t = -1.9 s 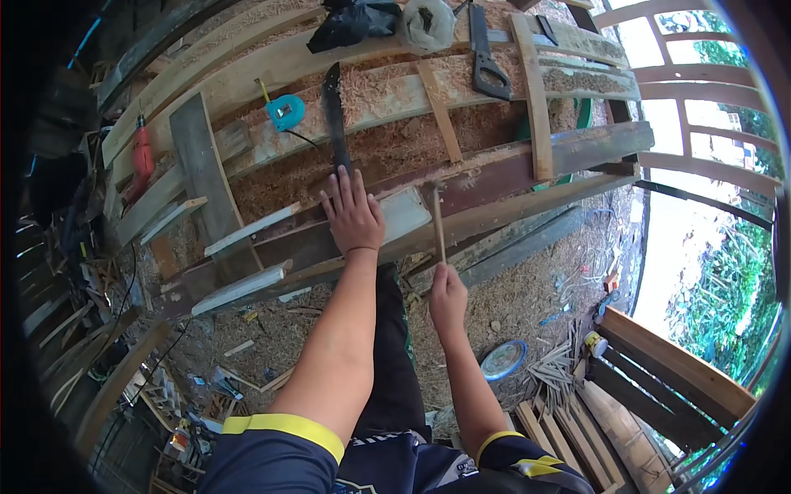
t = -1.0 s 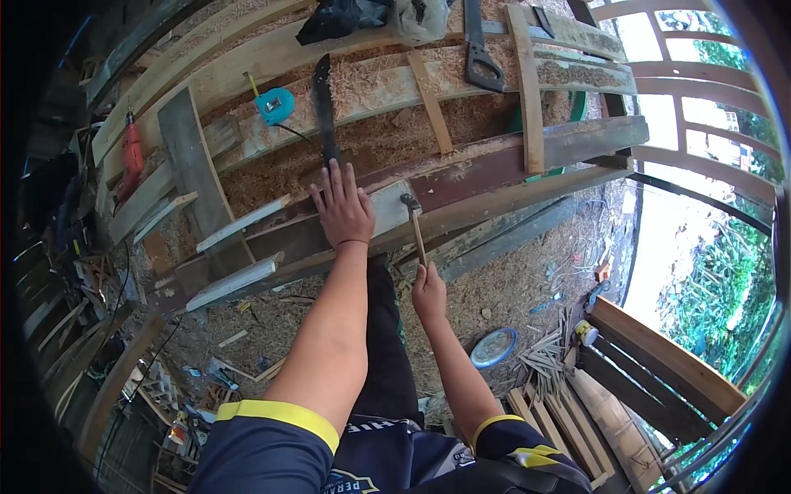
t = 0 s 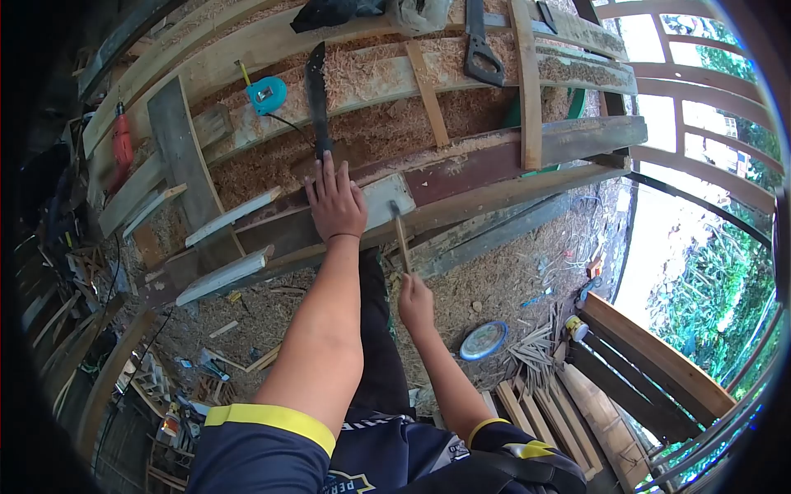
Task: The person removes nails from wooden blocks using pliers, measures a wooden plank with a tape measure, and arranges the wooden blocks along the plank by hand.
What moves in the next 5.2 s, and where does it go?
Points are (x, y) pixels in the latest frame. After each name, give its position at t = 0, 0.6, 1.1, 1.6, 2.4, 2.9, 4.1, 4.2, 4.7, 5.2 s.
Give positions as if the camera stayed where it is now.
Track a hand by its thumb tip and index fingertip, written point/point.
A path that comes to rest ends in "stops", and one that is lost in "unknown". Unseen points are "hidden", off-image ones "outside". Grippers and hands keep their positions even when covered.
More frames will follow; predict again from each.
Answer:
wooden-handled hammer: (403, 243) (410, 239) (420, 211) (406, 101) stops
white-painted wooden block: (377, 201) (377, 201) (377, 201) (377, 201) (377, 201) (372, 205) (178, 128) stops
left hand: (349, 185)/(343, 165) (348, 186)/(343, 172) (349, 185)/(343, 170) (352, 183)/(346, 172) (353, 185)/(345, 175) (355, 188)/(346, 173) (155, 149)/(155, 138) (157, 149)/(156, 139) (160, 155)/(158, 141) (161, 163)/(157, 145)
right hand: (405, 278)/(404, 286) (406, 273)/(405, 281) (422, 246)/(420, 258) (423, 137)/(427, 130) (398, 220)/(388, 186) (396, 214)/(373, 182) (207, 108)/(200, 105) (199, 111)/(194, 107) (177, 127)/(169, 124) (185, 125)/(175, 122)

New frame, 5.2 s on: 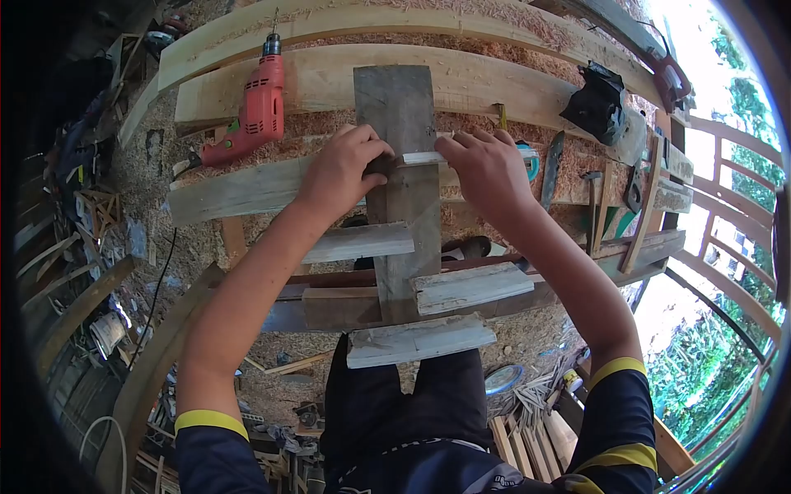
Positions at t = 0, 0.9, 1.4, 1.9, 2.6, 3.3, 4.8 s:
white-painted wooden block: (435, 157) (452, 191) (452, 192) (451, 191) (453, 188) stops
left hand: (379, 182)/(387, 155) (387, 214)/(395, 169) (390, 210)/(392, 167) (391, 210)/(391, 166) (396, 211)/(400, 167) stops
right hand: (464, 163)/(447, 148) (444, 222)/(417, 185) (452, 222)/(420, 185) (474, 215)/(445, 186) (479, 204)/(450, 185) (483, 205)/(453, 186) (451, 212)/(424, 195)

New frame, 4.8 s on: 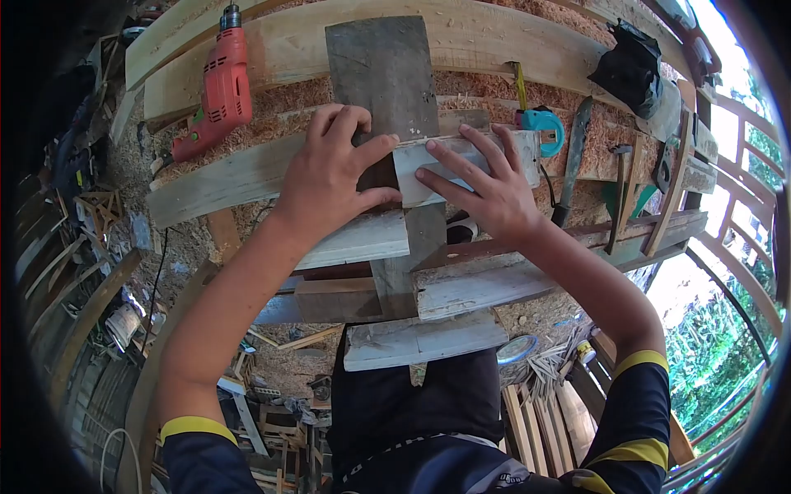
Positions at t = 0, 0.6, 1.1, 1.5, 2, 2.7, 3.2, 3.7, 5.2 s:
white-painted wooden block: (467, 168) (464, 167) (462, 169) (465, 170) (467, 171) (479, 154) (474, 149) (481, 137) (515, 177)
left hand: (388, 199)/(393, 144) (384, 195)/(378, 135) (381, 197)/(374, 134) (382, 196)/(373, 138) (382, 199)/(376, 137) (383, 198)/(377, 127) (385, 195)/(363, 77) (397, 199)/(364, 81) (397, 184)/(403, 120)
right hand: (457, 196)/(423, 178) (459, 229)/(421, 174) (456, 205)/(425, 175) (456, 208)/(424, 178) (465, 235)/(424, 178) (471, 173)/(421, 136) (449, 153)/(441, 138) (444, 151)/(436, 137) (491, 172)/(479, 147)

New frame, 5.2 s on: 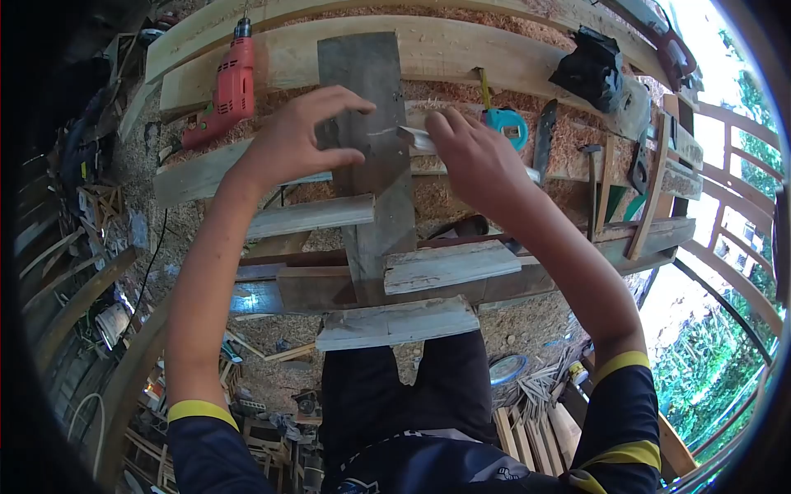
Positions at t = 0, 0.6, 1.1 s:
white-painted wooden block: (467, 156) (443, 124) (439, 125)
left hand: (362, 156)/(369, 107) (353, 144)/(357, 119) (356, 136)/(358, 123)
right hand: (446, 153)/(433, 130) (412, 132)/(395, 114) (412, 135)/(395, 115)

